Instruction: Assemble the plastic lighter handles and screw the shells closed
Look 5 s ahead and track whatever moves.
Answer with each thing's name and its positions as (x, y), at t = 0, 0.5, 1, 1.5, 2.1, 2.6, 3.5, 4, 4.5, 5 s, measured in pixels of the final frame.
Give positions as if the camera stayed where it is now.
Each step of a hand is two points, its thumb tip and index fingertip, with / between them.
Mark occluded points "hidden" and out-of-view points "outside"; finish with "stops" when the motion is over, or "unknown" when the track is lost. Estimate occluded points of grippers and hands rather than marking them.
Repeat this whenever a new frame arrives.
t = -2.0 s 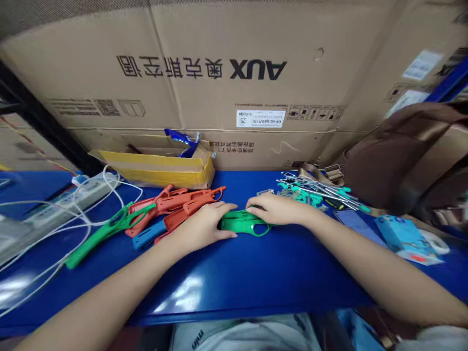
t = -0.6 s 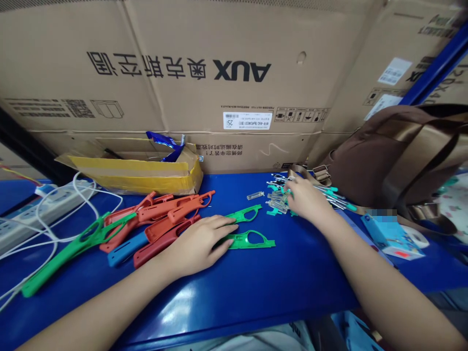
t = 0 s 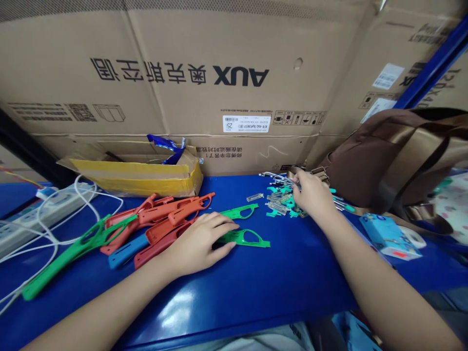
green lighter shell half (base): (240, 238) (233, 236) stops
metal lighter tube with white wires: (291, 181) (262, 206) (271, 200) (261, 207) (262, 200) (259, 210) (256, 223) (256, 226) (257, 213) (258, 229)
left hand: (235, 244)/(242, 230) (230, 248)/(234, 231) (229, 245)/(232, 230) (231, 240)/(228, 232) (232, 240)/(230, 234) (232, 228)/(230, 215) (228, 214)/(224, 222) (227, 224)/(228, 223) (225, 223)/(228, 220) (225, 218)/(227, 214)
right hand: (296, 185)/(294, 182) (262, 210)/(261, 207) (274, 201)/(272, 198) (258, 211)/(261, 209) (261, 204)/(264, 212) (259, 213)/(259, 222) (256, 224)/(255, 226) (255, 229)/(250, 226) (258, 214)/(258, 218) (256, 229)/(254, 232)

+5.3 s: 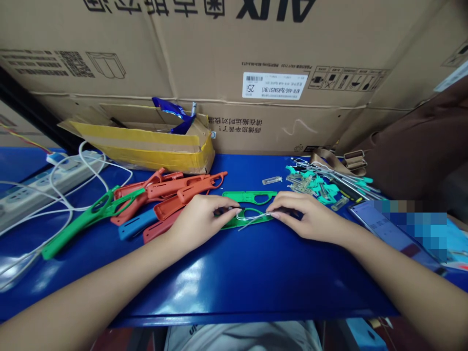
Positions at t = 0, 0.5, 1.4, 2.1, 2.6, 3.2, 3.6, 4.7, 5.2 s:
metal lighter tube with white wires: (276, 214) (278, 214) (280, 219) (277, 227) (275, 226) (278, 226) (277, 228) (286, 217) (289, 219)
left hand: (240, 211)/(242, 210) (240, 216)/(243, 214) (238, 216)/(241, 215) (242, 220)/(245, 220) (241, 221)/(245, 220) (241, 221)/(244, 219) (243, 224)/(244, 219) (242, 226)/(243, 216) (240, 223)/(243, 223)
right hand: (273, 215)/(266, 216) (274, 216)/(274, 217) (271, 221)/(271, 220) (265, 224)/(274, 229) (264, 223)/(273, 225) (269, 221)/(271, 226) (267, 226)/(269, 228) (260, 233)/(253, 226) (258, 230)/(256, 230)

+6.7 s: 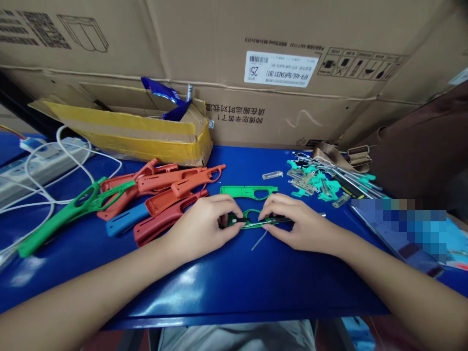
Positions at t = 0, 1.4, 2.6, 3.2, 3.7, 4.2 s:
teal plastic trigger: hidden hidden hidden (277, 204) (259, 211) (256, 217)
left hand: (240, 224)/(243, 222) (243, 221)/(244, 219) (239, 221)/(246, 213) (251, 224)/(253, 214) (248, 219)/(248, 212) (242, 220)/(245, 221)
right hand: (265, 224)/(260, 224) (264, 225)/(260, 226) (307, 191)/(301, 184) (278, 197)/(283, 197) (271, 217)/(273, 220) (270, 219)/(267, 224)

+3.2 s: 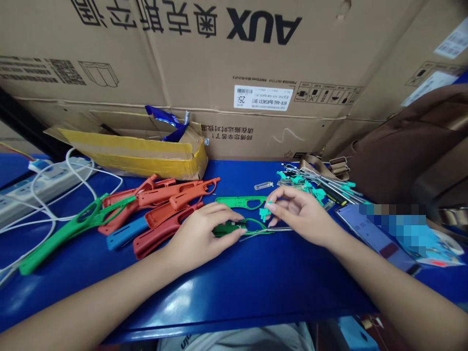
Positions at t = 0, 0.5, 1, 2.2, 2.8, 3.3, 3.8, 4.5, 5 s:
teal plastic trigger: (265, 212) (251, 219) (248, 225) (251, 226) (254, 225) (253, 224) stops
left hand: (244, 232)/(246, 223) (241, 228)/(241, 221) (236, 229)/(239, 229) (241, 234)/(245, 231) (243, 238)/(249, 228) (241, 239)/(248, 224) (243, 239)/(248, 229) (243, 241)/(247, 232) (241, 240)/(245, 224)
right hand: (266, 206)/(271, 205) (262, 224)/(264, 227) (262, 227)/(260, 231) (263, 228)/(263, 233) (266, 228)/(267, 232) (266, 228)/(265, 233) (266, 231)/(263, 237) (258, 229)/(249, 224) (256, 227)/(252, 220)

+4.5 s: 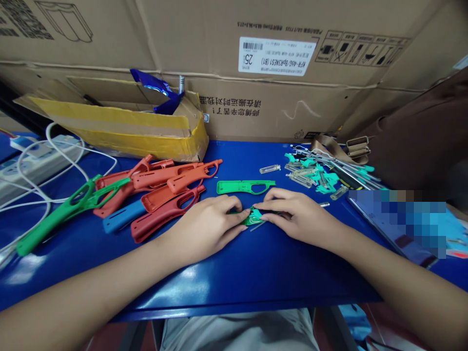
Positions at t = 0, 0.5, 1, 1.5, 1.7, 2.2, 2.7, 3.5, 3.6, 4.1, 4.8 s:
metal lighter tube with white wires: (295, 210) (297, 211) (298, 210) (299, 211) (297, 212) (297, 212) (308, 219) (299, 210) (299, 209) (299, 209) (294, 207)
small clear lighter gas tank: hidden hidden hidden hidden hidden (303, 171) (246, 206) (233, 189) (234, 188) (229, 195) (222, 200)
left hand: (246, 227)/(251, 218) (244, 225)/(248, 210) (243, 222)/(250, 210) (242, 221)/(252, 208) (241, 220)/(252, 206) (240, 222)/(251, 204) (253, 212)/(255, 200) (239, 197)/(235, 184) (240, 196)/(234, 185) (238, 191)/(230, 199) (236, 185)/(218, 210)
right hand: (263, 215)/(252, 209) (261, 213)/(256, 205) (264, 224)/(259, 218) (263, 213)/(264, 211) (277, 190)/(272, 191) (299, 172)/(300, 168) (248, 221)/(238, 204) (259, 224)/(257, 223) (261, 227)/(254, 222) (259, 224)/(256, 224) (255, 219)/(257, 219)

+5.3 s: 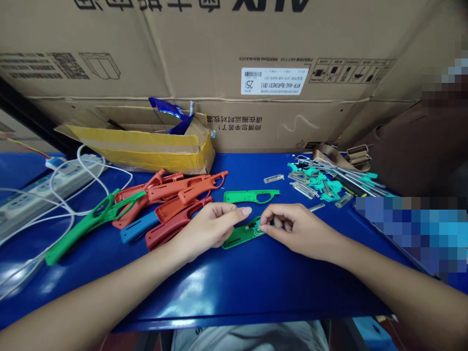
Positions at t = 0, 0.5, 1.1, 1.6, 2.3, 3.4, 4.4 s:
green lighter shell half (base): (249, 232) (251, 232) (256, 226) stops
metal lighter tube with white wires: (298, 214) (299, 215) (303, 218) stops
small clear lighter gas tank: (234, 216) (237, 223) (243, 219) (245, 220) (245, 222) stops
left hand: (256, 208)/(226, 226) (259, 223)/(234, 236) (254, 226)/(258, 221) (253, 226)/(260, 217) (253, 229)/(259, 224) stops

